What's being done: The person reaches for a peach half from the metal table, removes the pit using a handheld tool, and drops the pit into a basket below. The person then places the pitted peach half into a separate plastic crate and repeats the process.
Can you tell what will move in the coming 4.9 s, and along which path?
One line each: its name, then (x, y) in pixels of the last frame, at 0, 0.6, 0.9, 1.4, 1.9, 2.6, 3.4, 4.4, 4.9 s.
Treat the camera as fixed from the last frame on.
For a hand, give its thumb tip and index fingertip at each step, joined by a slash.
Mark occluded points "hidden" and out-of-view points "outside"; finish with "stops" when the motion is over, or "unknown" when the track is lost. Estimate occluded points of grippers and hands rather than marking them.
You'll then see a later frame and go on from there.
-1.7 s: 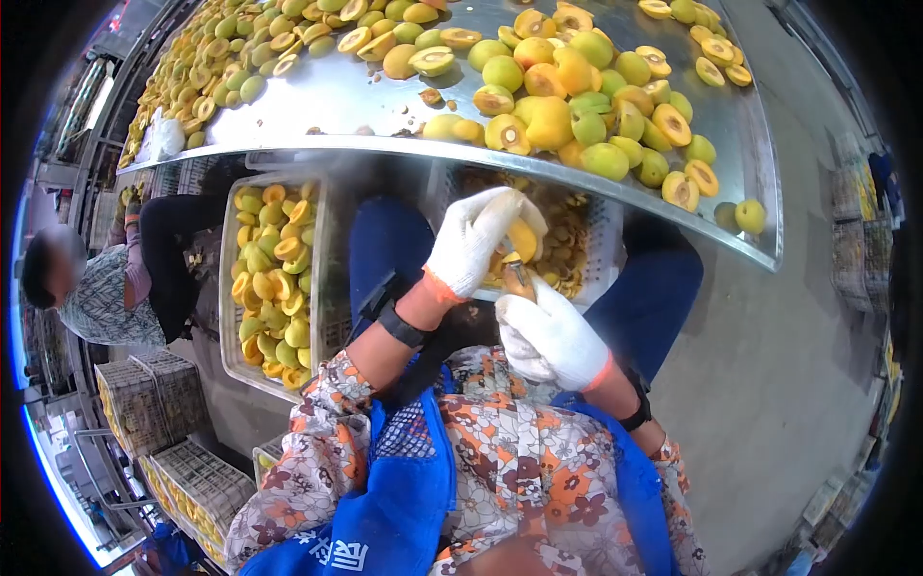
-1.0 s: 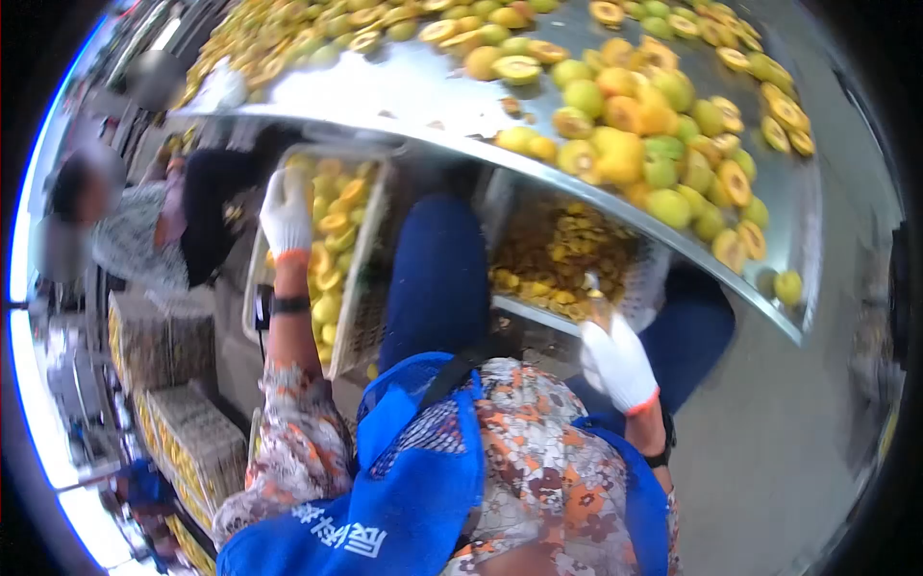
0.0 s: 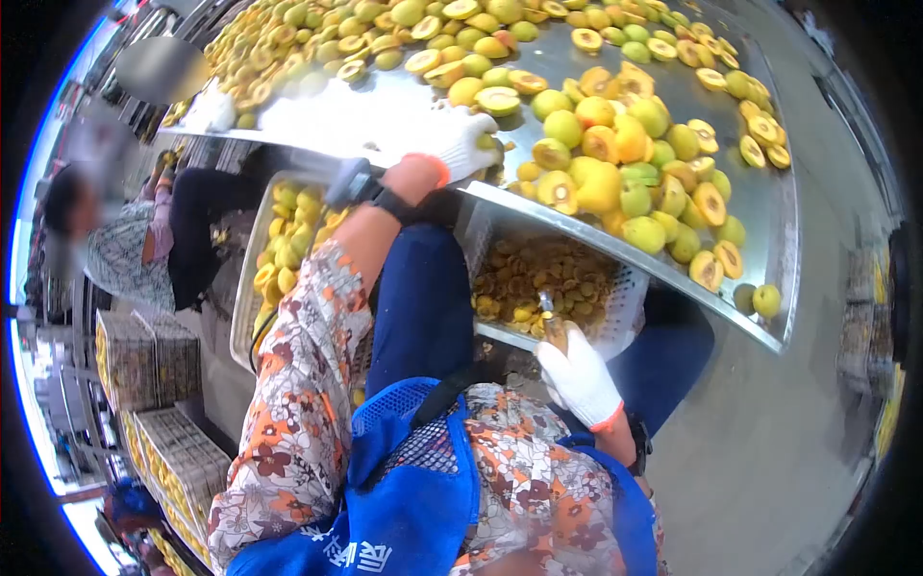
wooden-handled pitting knife: (552, 325) (567, 296) (562, 308) (562, 320) (562, 326) (571, 330) (579, 316) (563, 331) (571, 325)
yellow-green peach half: (487, 147) (564, 248) (563, 263) (574, 281) (580, 297) hidden hidden hidden hidden
golden peach half with pit: (557, 190) (557, 190) (557, 190) (557, 190) (557, 190) (557, 190) (553, 192) (565, 289) (571, 285)
left hand: (498, 154)/(493, 133) (539, 219)/(573, 226) (550, 235)/(566, 239) (570, 250)/(580, 256) (575, 261)/(584, 277) (282, 205)/(279, 200) (572, 212)/(561, 180) (558, 263)/(570, 279) (565, 244)/(587, 267)
right hand: (539, 348)/(549, 342) (547, 316)/(571, 288) (541, 331)/(565, 299) (541, 339)/(545, 323) (555, 350)/(551, 364) (560, 348)/(563, 362) (560, 341)/(561, 336) (542, 347)/(561, 321) (549, 342)/(551, 332)

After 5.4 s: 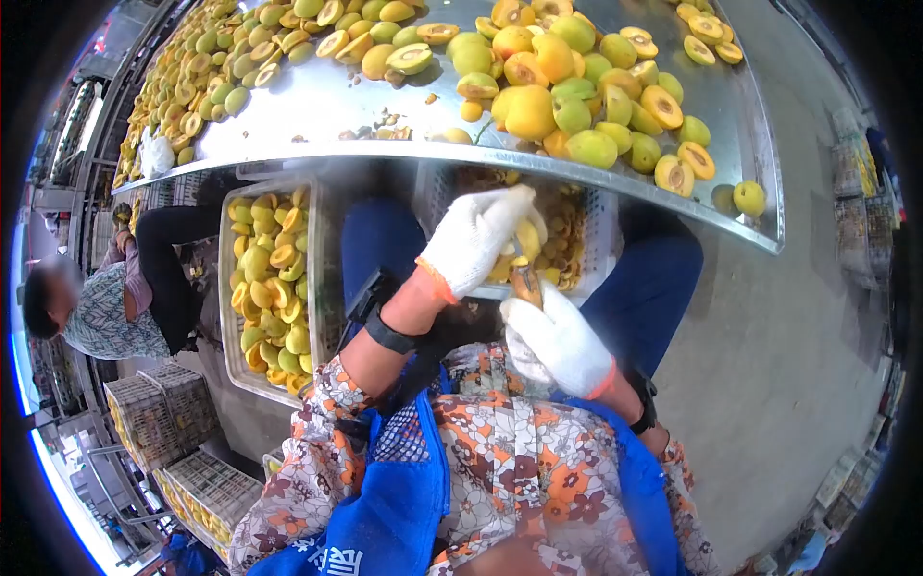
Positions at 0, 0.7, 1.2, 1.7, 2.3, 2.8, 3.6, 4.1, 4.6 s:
wooden-handled pitting knife: (524, 279) (507, 296) (461, 313) (511, 253) (501, 254) (506, 255) (467, 253) (485, 263) (489, 269)
golden peach half with pit: (524, 238) (512, 248) (461, 271) (236, 224) hidden hidden hidden hidden hidden
yellow-orange peach half: (355, 48) (355, 48) (355, 48) (355, 48) (353, 42) (362, 59) (439, 194) (460, 210) (482, 217)
large orange blushed peach half: (378, 60) (378, 60) (378, 60) (378, 60) (378, 60) (396, 96) (411, 120) stops
left hand: (523, 191)/(535, 235) (498, 209)/(526, 233) (465, 228)/(491, 254) (230, 220)/(242, 219) (367, 39)/(341, 42) (363, 60)/(346, 48) (406, 173)/(436, 157) (432, 194)/(454, 178) (469, 183)/(489, 192)
right hand: (507, 310)/(505, 309) (505, 316)/(505, 327) (469, 327)/(462, 353) (505, 283)/(515, 283) (492, 282)/(504, 278) (494, 280)/(503, 283) (450, 282)/(461, 249) (469, 302)/(478, 267) (473, 309)/(473, 295)

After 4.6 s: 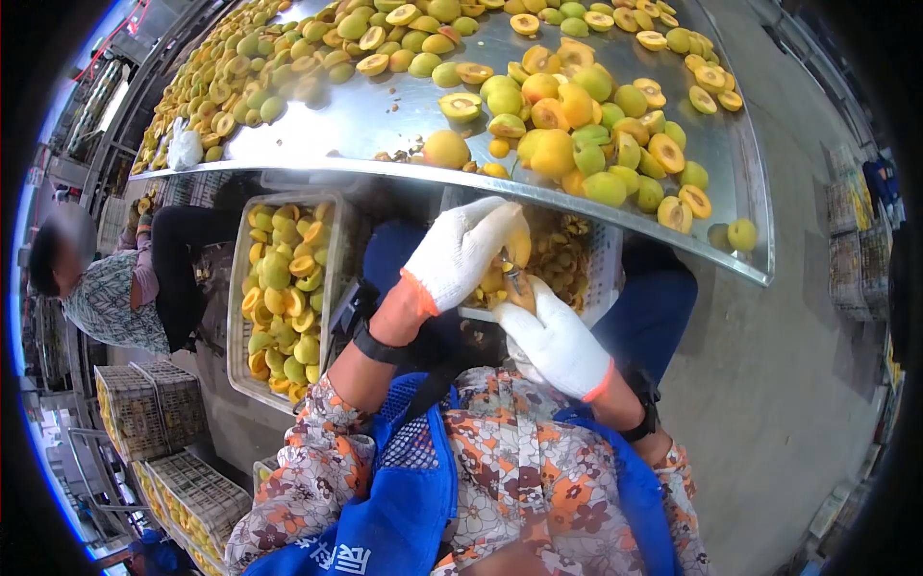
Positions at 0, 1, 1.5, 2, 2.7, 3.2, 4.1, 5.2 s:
wooden-handled pitting knife: (516, 285) (529, 302) (517, 297) (501, 293) (502, 299) (480, 292) (470, 286) (518, 290)
yellow-orange peach half: (513, 239) (528, 269) (514, 265) (501, 266) (506, 268) (486, 271) (473, 264) hidden
left hand: (507, 208)/(520, 218) (530, 244)/(530, 251) (513, 248)/(522, 245) (506, 242)/(517, 238) (506, 247)/(516, 246) (496, 249)/(515, 249) (480, 239)/(505, 245) (424, 146)/(407, 112)
right hand: (500, 319)/(500, 308) (518, 331)/(522, 337) (518, 320)/(518, 329) (499, 307)/(498, 320) (510, 309)/(500, 327) (492, 303)/(479, 320) (482, 301)/(474, 320) (507, 315)/(518, 319)

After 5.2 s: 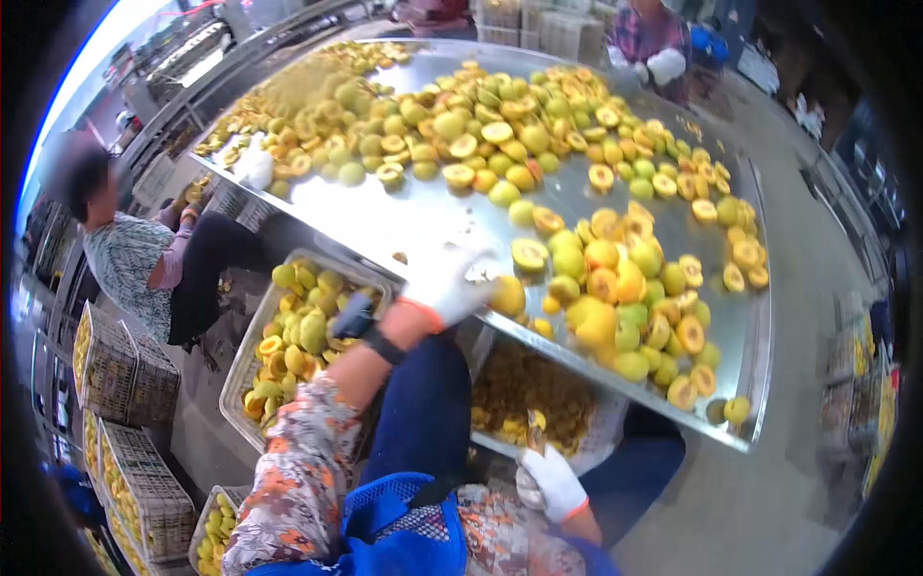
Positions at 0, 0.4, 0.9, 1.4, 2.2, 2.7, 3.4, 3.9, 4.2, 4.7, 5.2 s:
wooden-handled pitting knife: (537, 436) (540, 440) (548, 432) (545, 440) (540, 444) (544, 440) (542, 439) (543, 447) (543, 457) (533, 444) (494, 434)
large orange blushed peach half: (505, 295) (520, 270) (529, 382) (534, 399) (530, 410) (529, 407) (537, 402) (538, 405) (544, 416) (538, 411) (503, 403)
left hand: (495, 291)/(488, 251) (526, 290)/(525, 258) (510, 336)/(543, 355) (514, 349)/(537, 361) (539, 378)/(545, 399) (517, 376)/(551, 381) (535, 408)/(553, 384) (552, 404)/(559, 394) (553, 409)/(564, 407) (541, 397)/(557, 394) (494, 382)/(522, 383)
right hand: (522, 456)/(529, 459) (525, 457)/(532, 459) (527, 445)/(549, 430) (526, 451)/(552, 433) (527, 454)/(547, 440) (527, 450)/(545, 435) (522, 455)/(524, 437) (525, 464)/(527, 447) (527, 473)/(527, 467) (531, 460)/(521, 473) (499, 445)/(484, 460)

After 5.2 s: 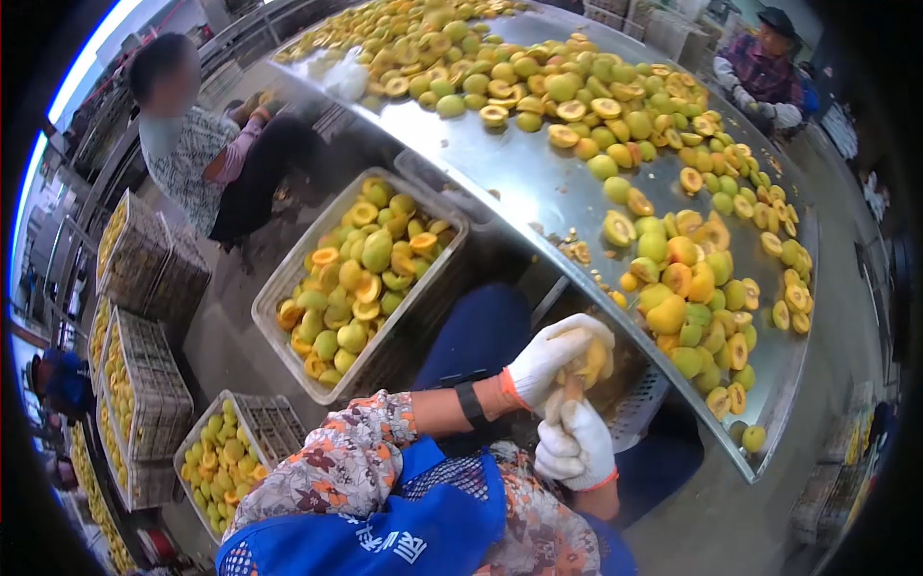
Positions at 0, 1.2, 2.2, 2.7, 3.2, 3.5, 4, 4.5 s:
wooden-handled pitting knife: (573, 389) (601, 399) (625, 405) (606, 413) (599, 416) (621, 401) (618, 409) (603, 422)
pale green peach half: (619, 229) (619, 229) (615, 358) (619, 382) (612, 392) (631, 372) (633, 380) (617, 395)
left hand: (587, 337)/(608, 346) (592, 219)/(600, 194) (624, 311)/(638, 340) (642, 346)/(631, 377) (653, 365)/(623, 382) (636, 331)/(656, 341) (645, 368)/(653, 370) (628, 384)/(630, 388)
right hand: (574, 402)/(557, 414) (585, 414)/(587, 414) (604, 419)/(605, 409) (587, 431)/(606, 410) (580, 435)/(589, 417) (603, 414)/(607, 404) (599, 423)/(595, 409) (588, 434)/(581, 433)

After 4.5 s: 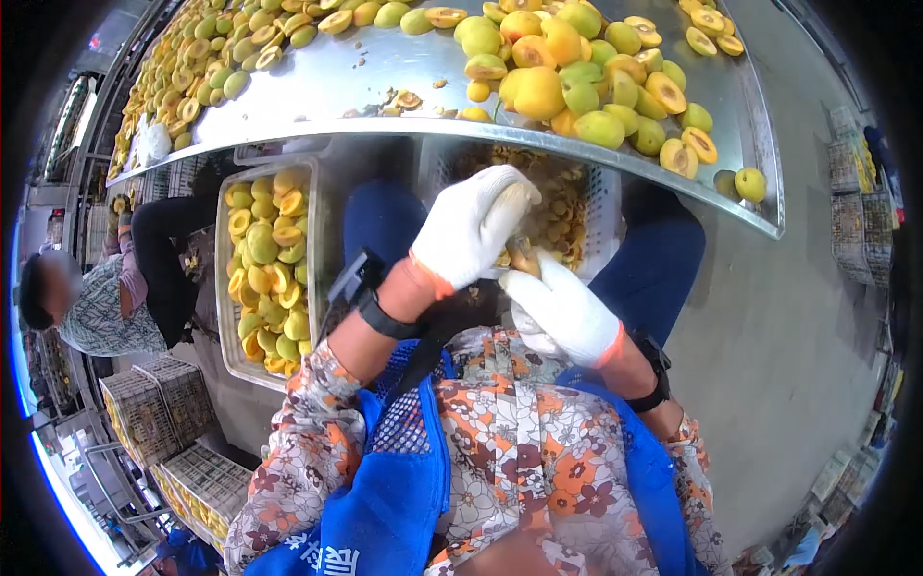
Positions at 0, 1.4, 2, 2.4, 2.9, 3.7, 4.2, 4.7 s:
wooden-handled pitting knife: (522, 258) (508, 259) (498, 256) (494, 246) (465, 237) (436, 254) (550, 234) (541, 239)
pale green peach half: (519, 216) (511, 221) (513, 227) (504, 215) (462, 197) (417, 211) hidden hidden
left hand: (516, 197)/(528, 199) (514, 181)/(524, 212) (503, 187)/(525, 211) (493, 175)/(520, 201) (423, 153)/(477, 165) (381, 166)/(439, 182) (248, 300)/(230, 302) (454, 80)/(454, 43)
right hand: (508, 283)/(506, 285) (500, 283)/(501, 292) (500, 278)/(503, 300) (499, 271)/(504, 292) (463, 274)/(471, 287) (452, 280)/(445, 295) (543, 254)/(548, 261) (528, 263)/(537, 270)

